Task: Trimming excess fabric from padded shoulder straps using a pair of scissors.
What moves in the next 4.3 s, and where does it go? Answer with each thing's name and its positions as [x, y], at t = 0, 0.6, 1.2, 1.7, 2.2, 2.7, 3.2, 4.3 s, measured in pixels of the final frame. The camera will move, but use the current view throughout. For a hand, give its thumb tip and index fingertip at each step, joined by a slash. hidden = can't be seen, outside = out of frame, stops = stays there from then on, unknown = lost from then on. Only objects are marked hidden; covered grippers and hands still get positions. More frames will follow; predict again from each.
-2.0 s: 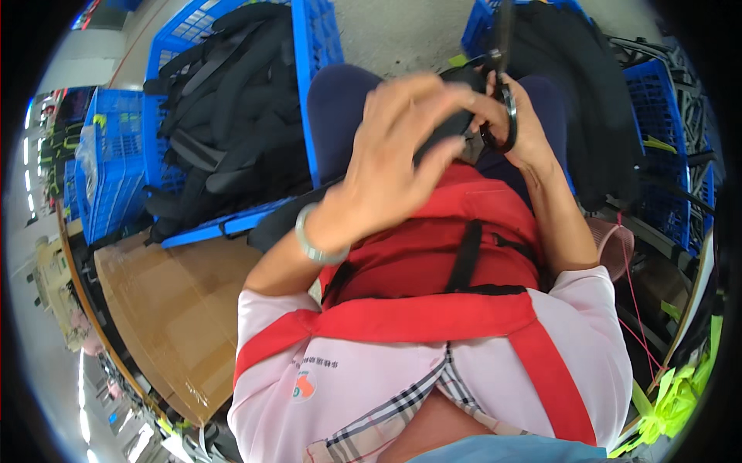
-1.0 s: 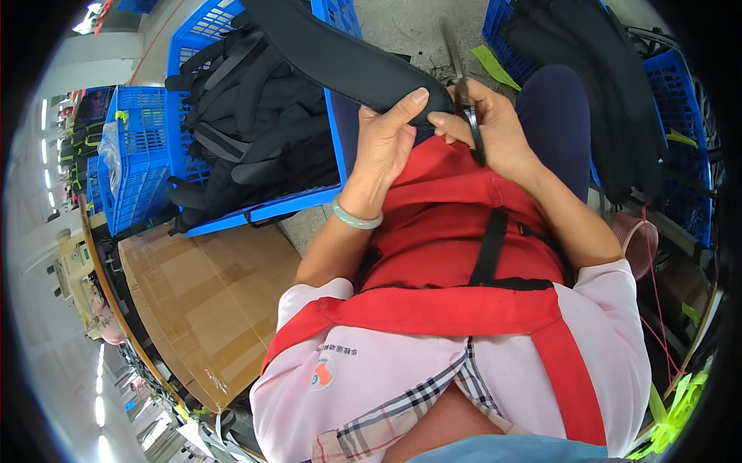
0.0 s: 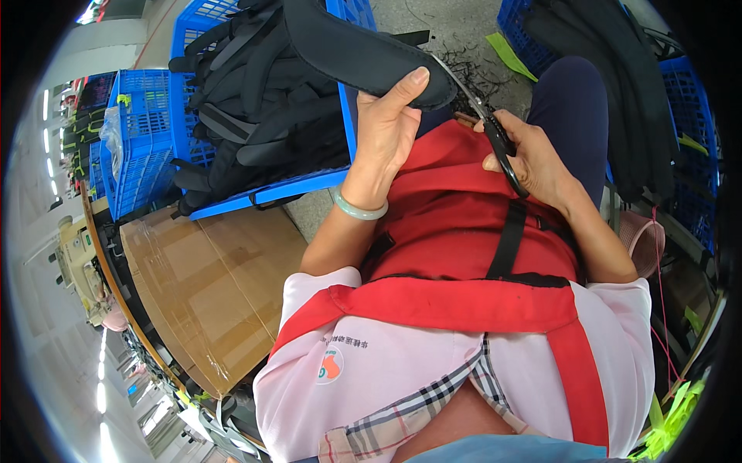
black padded shoulder strap: [334, 46] [338, 49] [341, 49] [347, 47] [357, 48] [369, 48] stops
left hand: [422, 73]/[408, 55] [422, 74]/[405, 51] [420, 73]/[406, 50] [432, 85]/[422, 69] [443, 105]/[434, 85] [429, 94]/[424, 82] [425, 95]/[421, 81] [422, 94]/[414, 78]
right hand: [475, 170]/[488, 131] [476, 170]/[486, 133] [478, 169]/[486, 145] [482, 161]/[494, 144] [481, 162]/[504, 143] [475, 174]/[496, 138] [474, 165]/[498, 143] [468, 163]/[487, 125]

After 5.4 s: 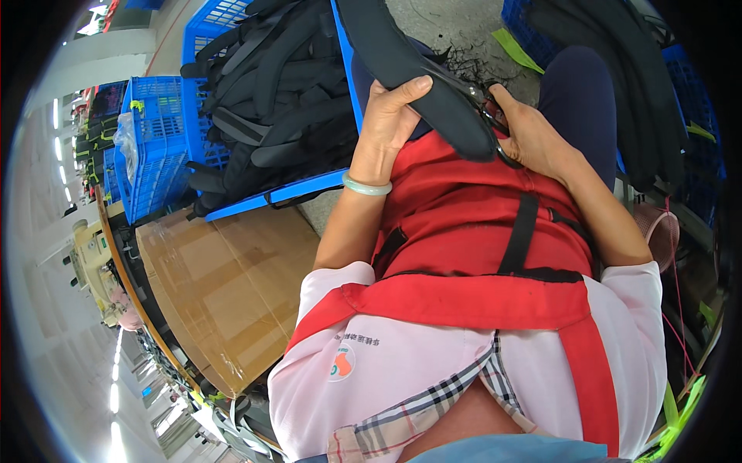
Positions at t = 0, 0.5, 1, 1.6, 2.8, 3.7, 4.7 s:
black-handled scissors: [479, 100] [482, 102] [479, 98] [480, 101] [507, 88] [511, 99] [493, 108]
black padded shoulder strap: [383, 49] [389, 51] [393, 56] [394, 59] [398, 61] [418, 72] [415, 79]
left hand: [428, 81]/[419, 63] [414, 67]/[408, 50] [429, 75]/[417, 59] [430, 77]/[420, 62] [414, 76]/[407, 53] [436, 93]/[429, 74] [437, 100]/[430, 81]
right hand: [487, 134]/[491, 103] [486, 130]/[497, 114] [485, 135]/[490, 96] [483, 131]/[491, 104] [502, 121]/[503, 104] [527, 140]/[523, 107] [508, 137]/[515, 117]

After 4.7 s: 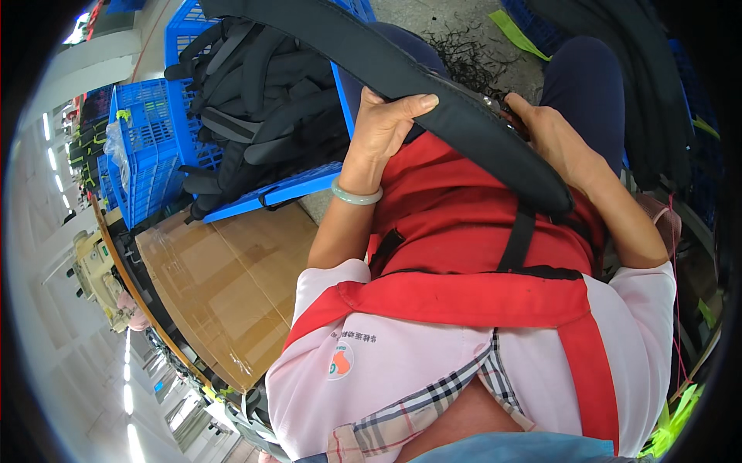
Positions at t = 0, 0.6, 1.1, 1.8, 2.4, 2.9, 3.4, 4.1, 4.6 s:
black-handled scissors: [493, 105] [479, 97] [473, 101] [481, 98] [472, 96] [473, 102] [473, 104] [466, 93] [469, 93]
black padded shoulder strap: [406, 79] [404, 73] [400, 78] [415, 102] [420, 104] [421, 110] [422, 107] [421, 105] [418, 96]
left hand: [431, 101]/[423, 81] [428, 87]/[418, 75] [414, 91]/[408, 68] [414, 89]/[407, 72] [416, 91]/[406, 77] [413, 94]/[404, 80] [413, 92]/[403, 80] [408, 87]/[400, 75] [385, 69]/[377, 60]
right hand: [508, 138]/[516, 115] [493, 130]/[496, 102] [487, 142]/[489, 103] [501, 148]/[496, 99] [488, 129]/[497, 104] [486, 142]/[491, 100] [480, 141]/[488, 115] [479, 129]/[480, 101] [472, 121]/[480, 101]

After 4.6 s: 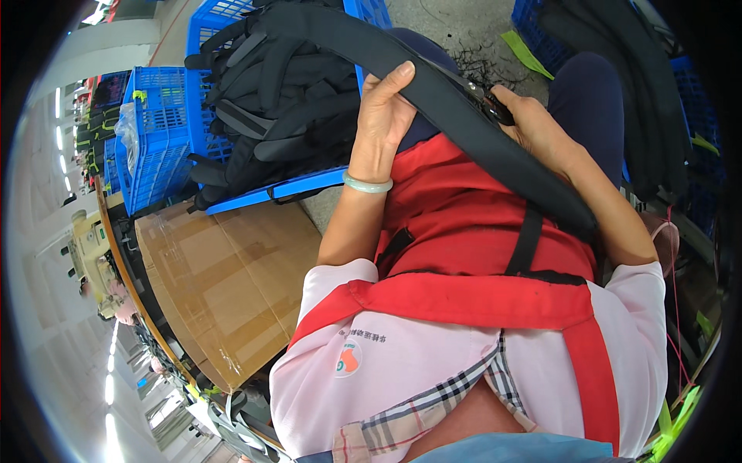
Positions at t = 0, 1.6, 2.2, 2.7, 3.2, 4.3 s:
black-handled scissors: [483, 98] [458, 69] [449, 64] [474, 12] [689, 125] [532, 55]
black padded shoulder strap: [438, 95] [440, 94] [441, 94] [484, 88] [675, 82] hidden
left hand: [410, 68]/[403, 59] [412, 61]/[406, 48] [413, 61]/[406, 48] [427, 30]/[443, 22] [457, 51]/[469, 45] [480, 73]/[486, 63]
right hand: [485, 124]/[493, 107] [473, 95]/[475, 78] [460, 88]/[457, 76] [484, 41]/[492, 44] [683, 100]/[679, 96] [541, 71]/[543, 53]

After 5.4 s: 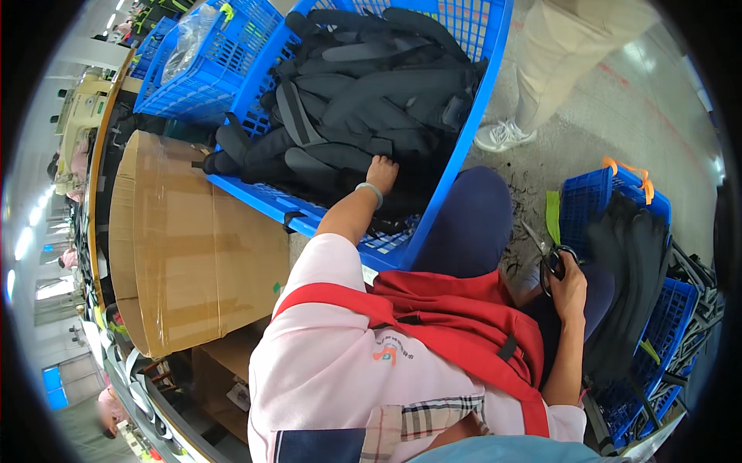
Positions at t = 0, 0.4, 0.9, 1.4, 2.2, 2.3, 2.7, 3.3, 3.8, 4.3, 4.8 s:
black-handled scissors: [547, 252] [547, 253] [524, 262] [543, 264] [526, 279] [521, 283] [527, 262] [533, 264] [519, 275] stops
black padded shoulder strap: [400, 144] [406, 135] [454, 168] [500, 198] [497, 185] [483, 185] [492, 198] [490, 215] [490, 212] [491, 219] [492, 221]
left hand: [388, 182]/[393, 169] [379, 149]/[378, 138] [485, 247]/[496, 242] [483, 280]/[487, 278] [499, 247]/[504, 232] [494, 213]/[498, 197] [499, 212]/[501, 198] [499, 243]/[501, 232] [499, 245]/[502, 233] [503, 255]/[505, 243] [496, 237]/[500, 226]
right hand: [555, 273]/[561, 255] [550, 270]/[557, 258] [514, 280]/[526, 271] [524, 268]/[533, 267] [505, 290]/[523, 284] [501, 297]/[520, 292] [500, 305]/[525, 274] [509, 290]/[524, 272] [496, 303]/[524, 279] stops

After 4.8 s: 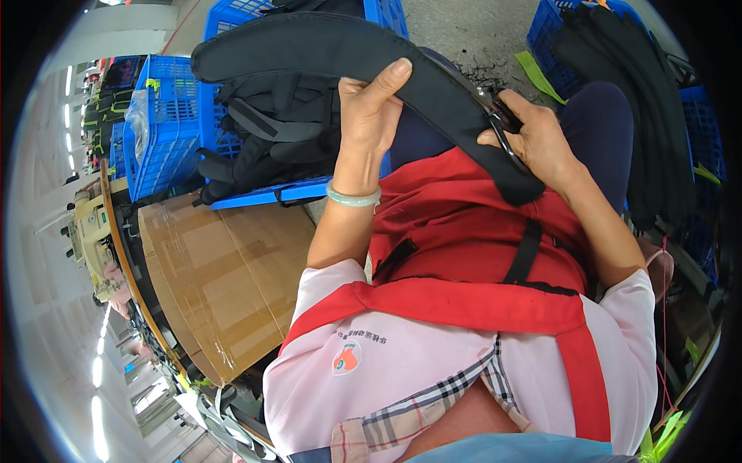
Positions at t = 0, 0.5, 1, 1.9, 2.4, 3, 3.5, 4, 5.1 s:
black-handled scissors: [488, 105] [490, 96] [489, 92] [497, 92] [490, 87] [495, 87] [500, 95] [500, 63] [534, 70]
black padded shoulder strap: [388, 58] [391, 61] [385, 59] [394, 56] [397, 57] [399, 55] [404, 61] [409, 29] [426, 171]
left hand: [406, 69]/[401, 58] [434, 83]/[425, 69] [418, 69]/[403, 49] [427, 69]/[415, 52] [434, 69]/[424, 53] [425, 66]/[416, 50] [437, 78]/[428, 59] [450, 50]/[437, 27] [478, 92]/[478, 85]
right hand: [478, 140]/[502, 114] [477, 136]/[501, 106] [476, 134]/[504, 105] [486, 138]/[512, 105] [484, 146]/[508, 99] [484, 136]/[509, 98] [485, 142]/[512, 105] [488, 103]/[514, 87] [516, 106]/[525, 97]

